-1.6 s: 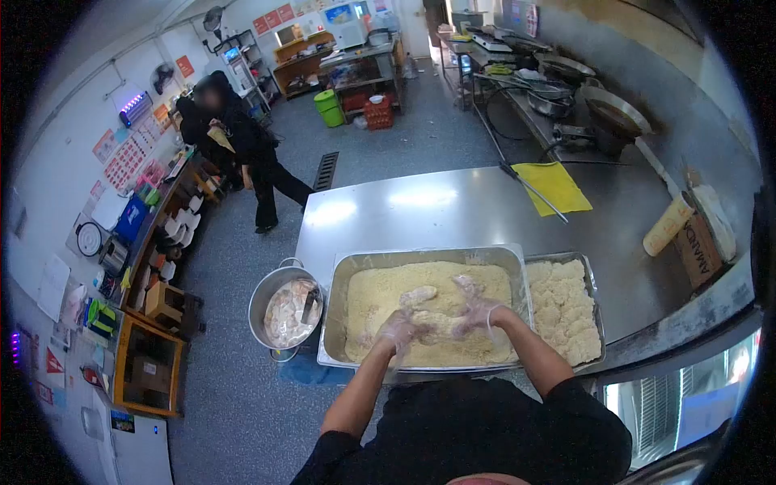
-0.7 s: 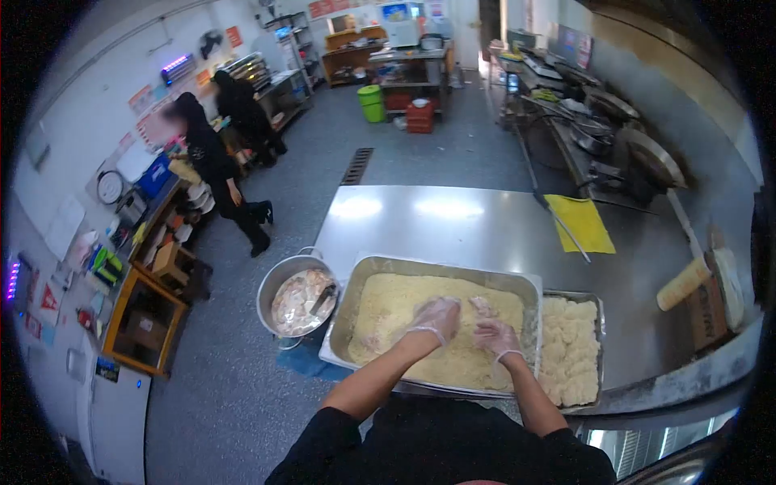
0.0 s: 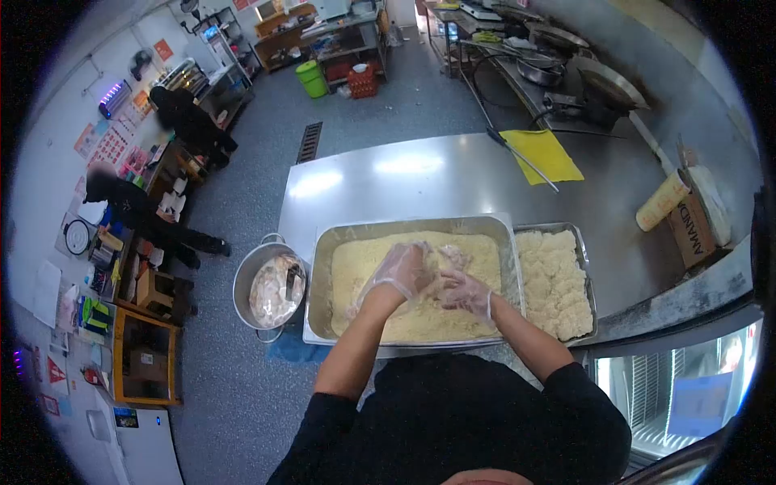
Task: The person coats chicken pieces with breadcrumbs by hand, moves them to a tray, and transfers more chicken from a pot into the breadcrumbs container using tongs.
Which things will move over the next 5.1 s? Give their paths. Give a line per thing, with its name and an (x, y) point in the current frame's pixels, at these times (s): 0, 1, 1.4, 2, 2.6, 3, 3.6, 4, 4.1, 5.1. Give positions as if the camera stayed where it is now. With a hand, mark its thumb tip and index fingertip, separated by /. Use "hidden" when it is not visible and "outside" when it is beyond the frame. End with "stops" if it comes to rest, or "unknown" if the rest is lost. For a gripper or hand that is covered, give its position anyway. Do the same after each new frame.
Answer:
chicken piece: (429, 262) (487, 254) (548, 235) stops
left hand: (431, 270)/(423, 248) (493, 251)/(478, 233) (539, 233)/(524, 228) (549, 237)/(543, 230) (422, 338)/(407, 329) (415, 293)/(424, 306) (418, 248)/(411, 229) (439, 295)/(434, 268) (446, 296)/(441, 268) (434, 316)/(453, 287)
right hand: (446, 295)/(437, 272) (518, 272)/(519, 260) (573, 235)/(574, 225) (563, 235)/(559, 227) (434, 317)/(440, 322) (436, 284)/(421, 301) (456, 280)/(458, 270) (470, 279)/(473, 272) (471, 275)/(474, 267) (471, 268)/(482, 251)

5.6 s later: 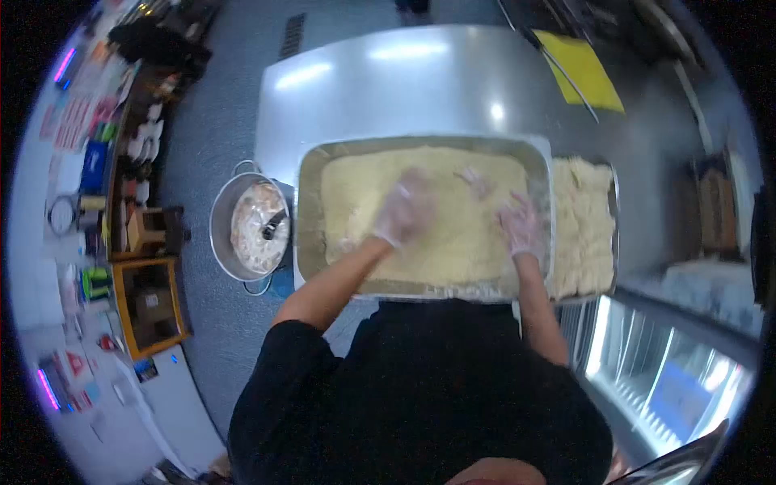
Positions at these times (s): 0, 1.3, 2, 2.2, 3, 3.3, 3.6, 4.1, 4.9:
chicken piece: hidden (416, 209) (424, 206) (424, 207) (522, 207) (583, 183) (574, 179) (557, 171) (570, 172)
left hand: (435, 206)/(433, 170) (405, 222)/(406, 193) (427, 237)/(425, 205) (421, 238)/(414, 215) (409, 242)/(405, 236) (434, 242)/(427, 234) (418, 237)/(406, 234) (422, 240)/(410, 239) (432, 264)/(404, 241)
right hand: (498, 202)/(509, 189) (438, 219)/(440, 196) (436, 220)/(445, 177) (446, 219)/(450, 183) (536, 227)/(539, 202) (611, 204)/(611, 188) (608, 180)/(601, 176) (585, 167)/(583, 162) (463, 263)/(478, 242)

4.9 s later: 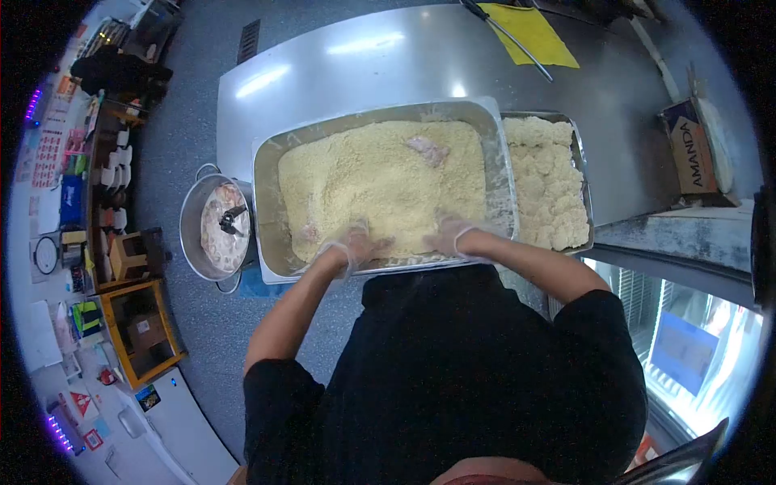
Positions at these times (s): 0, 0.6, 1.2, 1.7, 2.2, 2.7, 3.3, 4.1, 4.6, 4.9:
left hand: (393, 237)/(365, 219) (395, 162)/(413, 166) (453, 168)/(449, 143) (466, 215)/(473, 191) (450, 183)/(453, 149) (479, 195)/(488, 161) (387, 189)/(374, 195) (472, 166)/(472, 131) (398, 169)/(381, 172) (422, 194)/(406, 187)
right hand: (426, 232)/(440, 211) (456, 159)/(438, 166) (461, 192)/(465, 176) (472, 174)/(474, 163) (473, 175)/(475, 162) (485, 168)/(479, 164) (488, 167)/(479, 160) (495, 160)/(482, 157) (492, 163)/(480, 160) (483, 160)/(472, 160)

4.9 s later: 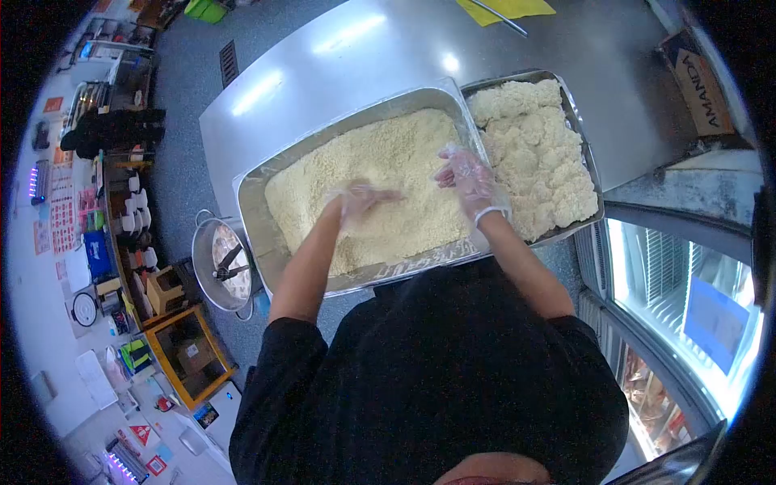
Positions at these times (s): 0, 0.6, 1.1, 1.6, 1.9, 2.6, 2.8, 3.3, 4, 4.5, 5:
chicken piece: hidden hidden (346, 183) (332, 192) (338, 190) (313, 231) (329, 223) (343, 209) (366, 204) (505, 130) (505, 119)
left hand: (398, 198)/(386, 190) (413, 181)/(382, 178) (361, 185)/(337, 164) (298, 195)/(294, 184) (302, 203)/(305, 178) (330, 233)/(311, 212) (327, 237)/(326, 226) (342, 237)/(342, 221) (354, 220)/(347, 209) (371, 207)/(366, 204) (336, 245)/(329, 243)
right hand: (449, 152)/(439, 153) (446, 152)/(440, 149) (387, 203)/(387, 158) (338, 210)/(331, 190) (343, 214)/(343, 188) (348, 202)/(352, 200) (345, 198)/(345, 194) (339, 205)/(356, 181) (372, 204)/(363, 200) (516, 130)/(518, 119) (518, 119)/(523, 107)

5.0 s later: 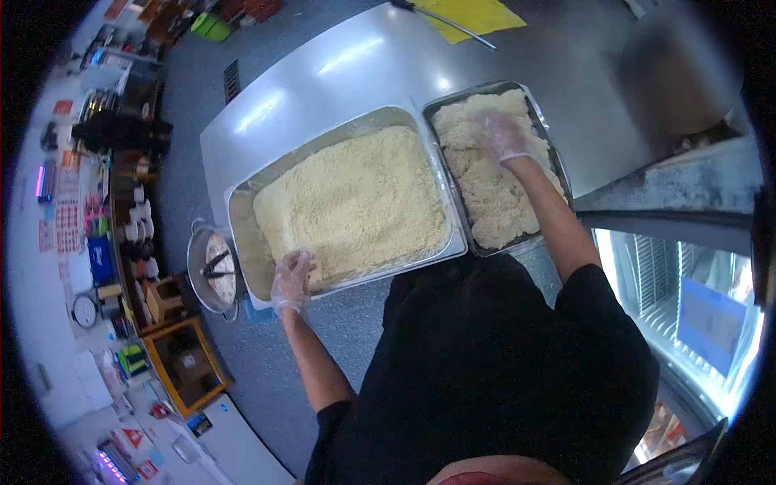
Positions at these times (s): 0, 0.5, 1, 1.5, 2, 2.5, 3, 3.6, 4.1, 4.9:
chicken piece: (290, 252) (290, 252) (290, 252) hidden hidden hidden hidden hidden hidden (327, 213)
left hand: (307, 250)/(303, 250) (284, 264)/(281, 269) (307, 261)/(309, 263) (268, 281)/(263, 271) (322, 221)/(311, 199) (373, 227)/(363, 190) (355, 201)/(339, 165) (386, 201)/(379, 166) (338, 191)/(326, 168) (338, 229)/(326, 222)
right hand: (477, 129)/(485, 117) (363, 236)/(376, 212) (292, 223)/(315, 229) (278, 267)/(268, 240) (330, 209)/(333, 196) (360, 175)/(364, 159) (358, 173)/(364, 156) (370, 169)/(377, 153) (374, 177)/(377, 165) (360, 184)/(365, 178)

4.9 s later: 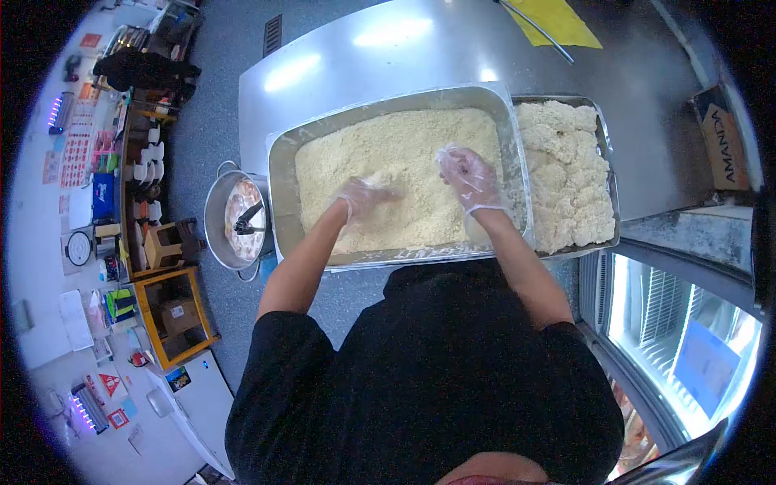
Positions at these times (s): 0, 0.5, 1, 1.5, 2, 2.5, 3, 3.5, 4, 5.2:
chicken piece: (376, 182) (361, 166) (357, 173) (341, 178) (315, 178) (346, 176) (413, 195) (522, 165) (587, 136) hidden
left hand: (393, 200)/(376, 190) (374, 177)/(357, 153) (351, 186)/(341, 167) (333, 191)/(330, 168) (322, 185)/(310, 163) (319, 179)/(321, 159) (328, 188)/(326, 183) (356, 185)/(354, 173) (372, 182)/(377, 172) (320, 189)/(351, 142)
right hand: (442, 158)/(445, 153) (384, 191)/(390, 163) (358, 191)/(359, 175) (343, 200)/(348, 173) (372, 191)/(381, 157) (366, 189)/(378, 166) (419, 178)/(419, 163) (553, 171)/(560, 143) (613, 142)/(615, 125) (428, 248)/(422, 242)

